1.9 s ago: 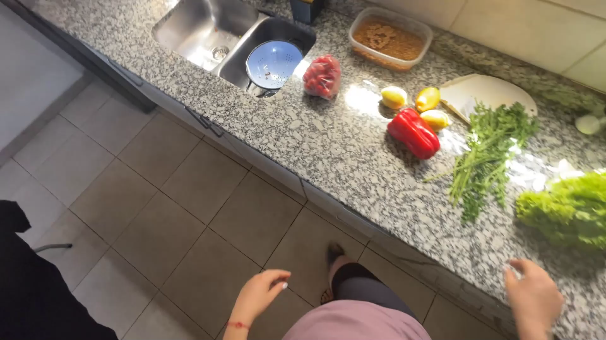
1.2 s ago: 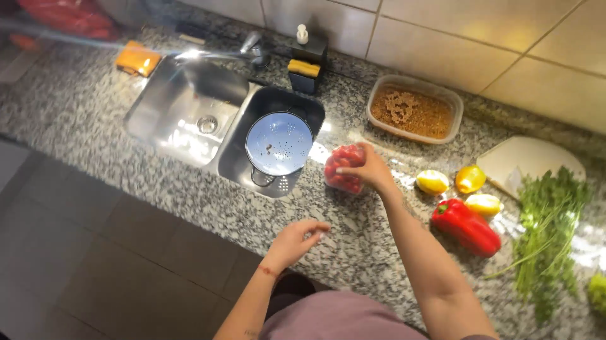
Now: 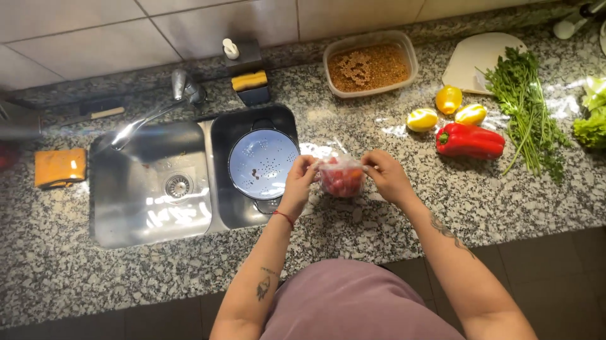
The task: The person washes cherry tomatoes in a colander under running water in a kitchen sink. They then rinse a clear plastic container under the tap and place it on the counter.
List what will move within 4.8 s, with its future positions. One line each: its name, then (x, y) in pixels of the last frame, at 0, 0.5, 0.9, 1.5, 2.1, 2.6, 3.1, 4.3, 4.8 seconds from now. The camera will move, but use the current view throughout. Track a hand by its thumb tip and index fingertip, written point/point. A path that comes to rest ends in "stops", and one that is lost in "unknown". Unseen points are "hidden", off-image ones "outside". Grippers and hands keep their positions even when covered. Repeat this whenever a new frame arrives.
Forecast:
clear plastic bag: (342, 176) (336, 176) (280, 180) (258, 176) (229, 156) (252, 147) (337, 119) (210, 235) (226, 266)
cherry tomatoes: (342, 180) (338, 182) (285, 188) (262, 164) (262, 173) (262, 173) (262, 173) (262, 173) (257, 168)
chrome faucet: (154, 113) (154, 113) (154, 113) (154, 113) (154, 113) (217, 105) (221, 110) (207, 103) (207, 103)
left hand: (319, 163)/(318, 164) (333, 198)/(321, 166) (276, 183)/(267, 181) (266, 184)/(260, 173) (137, 135)/(101, 123) (195, 105)/(188, 80) (192, 89)/(185, 65) (210, 223)/(215, 220) (226, 250)/(235, 248)
right hand: (362, 166)/(362, 167) (339, 199)/(345, 160) (281, 189)/(291, 170) (257, 186)/(263, 164) (260, 150)/(254, 144) (286, 142)/(285, 134) (363, 132)/(375, 133) (244, 222)/(235, 216) (258, 190)/(250, 172)

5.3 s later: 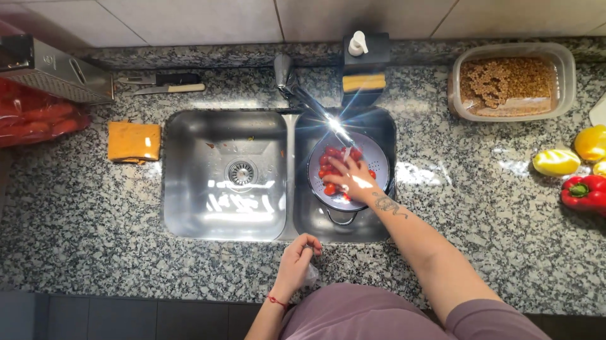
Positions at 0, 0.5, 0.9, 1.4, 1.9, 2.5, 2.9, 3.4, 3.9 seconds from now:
clear plastic bag: (311, 275) (315, 266) (290, 266) (281, 50) stops
cherry tomatoes: (336, 169) (340, 180) (340, 176) (343, 171) (342, 168) (348, 175) (346, 172) (350, 178) (349, 174)
left hand: (308, 249)/(319, 251) (318, 250)/(316, 240) (287, 260)/(286, 252) (274, 47)/(274, 46) (331, 156)/(323, 144) (344, 148)/(340, 148) (331, 154)/(333, 152) (345, 161)/(341, 151) (350, 159)/(347, 153)
right hand: (349, 184)/(326, 180) (339, 161)/(340, 144) (348, 162)/(346, 153) (355, 178)/(352, 169) (347, 192)/(350, 154) (347, 151)/(348, 148) (351, 165)/(352, 153) (347, 159)/(351, 150) (340, 147)/(345, 140)

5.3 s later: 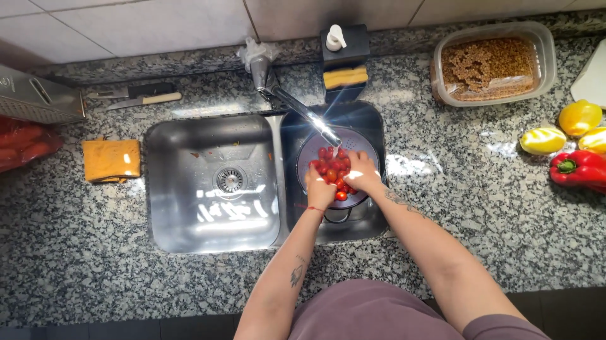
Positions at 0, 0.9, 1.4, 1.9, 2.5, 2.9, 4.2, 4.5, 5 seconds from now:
cherry tomatoes: (334, 170) (333, 173) (333, 173) (333, 169) (332, 155) (332, 174) (337, 167) (337, 164) (331, 156)
left hand: (335, 185)/(314, 161) (326, 147)/(332, 147) (336, 147)/(348, 146) (342, 194)/(326, 163) (336, 174)/(326, 160) (324, 151)/(325, 155) (329, 158)/(313, 146) (327, 144)/(324, 144) (328, 145)/(325, 139)
right hand: (344, 175)/(348, 156) (318, 169)/(313, 154) (329, 147)/(336, 135) (344, 201)/(338, 158) (342, 172)/(341, 156) (327, 156)/(329, 157) (338, 161)/(352, 147) (335, 149)/(342, 144) (324, 158)/(326, 148)

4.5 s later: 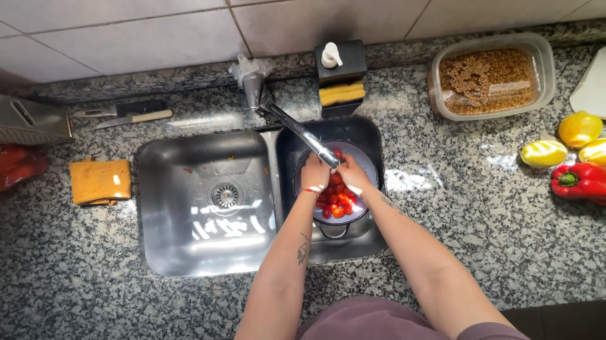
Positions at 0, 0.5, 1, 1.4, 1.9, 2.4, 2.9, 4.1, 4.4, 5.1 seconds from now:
cherry tomatoes: (336, 194) (332, 195) (334, 209) (336, 193) (334, 188) (331, 200) (334, 202) (335, 178) (333, 178) (339, 188)
left hand: (324, 156)/(321, 156) (326, 160)/(322, 153) (318, 175)/(326, 173) (324, 203)/(323, 165) (325, 172)/(314, 160) (319, 161)/(323, 160) (321, 159)/(328, 162) (327, 182)/(312, 162) (339, 190)/(327, 189) (329, 164)/(321, 159)
right hand: (332, 162)/(339, 155) (321, 172)/(323, 161) (332, 176)/(332, 166) (337, 209)/(340, 167) (336, 181)/(343, 160) (328, 163)/(329, 162) (332, 169)/(331, 170) (329, 196)/(357, 172) (345, 170)/(344, 139) (342, 156)/(348, 158)

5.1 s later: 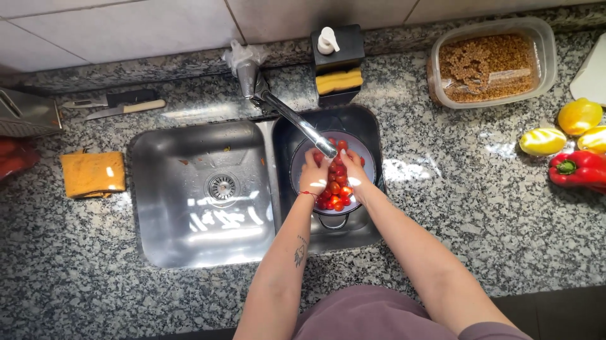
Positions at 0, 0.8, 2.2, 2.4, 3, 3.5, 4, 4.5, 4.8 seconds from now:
cherry tomatoes: (336, 181) (329, 182) (312, 180) (312, 180) (312, 180) (334, 179) (331, 181) (332, 185) (335, 186)
left hand: (326, 157)/(318, 152) (322, 155)/(322, 152) (331, 158)/(340, 160) (329, 155)/(338, 156) (310, 149)/(328, 149) (318, 161)/(304, 157) (320, 158)/(317, 162) (317, 154)/(324, 162) (325, 155)/(328, 158)
right hand: (339, 149)/(345, 151) (328, 160)/(330, 159) (320, 160)/(320, 162) (319, 160)/(312, 157) (316, 165)/(311, 163) (351, 156)/(353, 150) (332, 162)/(341, 154) (333, 155)/(330, 154) (330, 158)/(328, 156)

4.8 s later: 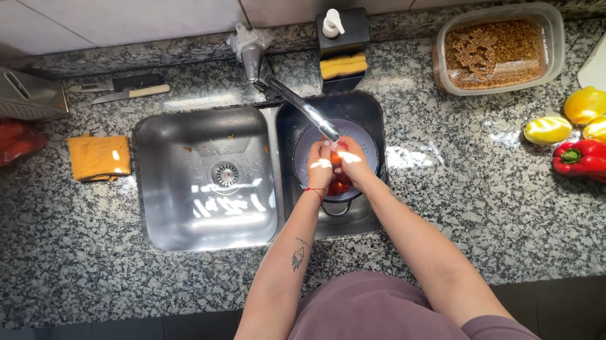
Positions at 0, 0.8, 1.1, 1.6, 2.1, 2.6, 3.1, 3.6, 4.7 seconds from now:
cherry tomatoes: (337, 170) (330, 157) (332, 162) (335, 164) (332, 172) (333, 168) (339, 169) (339, 169) (334, 158)
left hand: (328, 142)/(330, 146) (343, 178)/(322, 144) (326, 163)/(306, 150) (332, 151)/(331, 145) (323, 144)/(321, 138) (316, 141)/(326, 143) (322, 133)/(330, 132) (330, 132)/(328, 129) (331, 141)/(322, 134)
right hand: (333, 145)/(331, 143) (340, 185)/(336, 152) (335, 166)/(344, 145) (336, 152)/(338, 147) (328, 146)/(328, 143) (320, 149)/(331, 144) (316, 153)/(322, 142) (336, 163)/(336, 160) (336, 141)/(340, 143)

